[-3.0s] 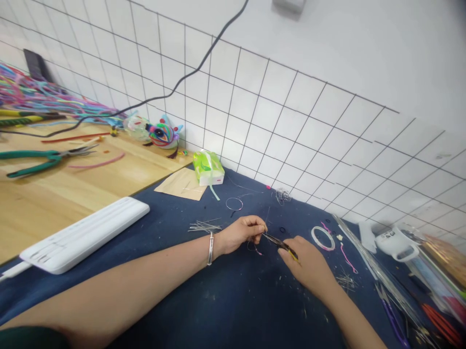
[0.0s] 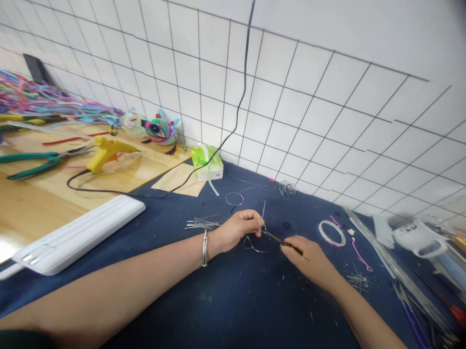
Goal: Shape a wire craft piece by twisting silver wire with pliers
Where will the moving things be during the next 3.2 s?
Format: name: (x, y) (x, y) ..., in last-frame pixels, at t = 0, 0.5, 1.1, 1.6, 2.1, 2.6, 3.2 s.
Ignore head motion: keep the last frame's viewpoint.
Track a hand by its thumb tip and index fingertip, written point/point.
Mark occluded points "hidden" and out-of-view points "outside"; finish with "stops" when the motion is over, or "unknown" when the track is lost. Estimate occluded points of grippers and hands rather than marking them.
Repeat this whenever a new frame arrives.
yellow-handled pliers: (282, 242) (283, 242) (274, 227) (274, 228) (275, 230) (280, 233) (281, 230)
looped silver wire craft piece: (257, 239) (261, 239) (257, 223) (261, 223) (261, 224) (258, 228) (259, 230)
left hand: (264, 224)/(263, 227) (266, 224)/(265, 228) (262, 213)/(262, 215) (264, 216)/(264, 220) stops
right hand: (286, 247)/(284, 252) (286, 248)/(287, 243) (279, 230)/(281, 229) (280, 233)/(280, 229) (280, 235)/(282, 233) (285, 237)/(286, 236) (284, 234)/(284, 240)

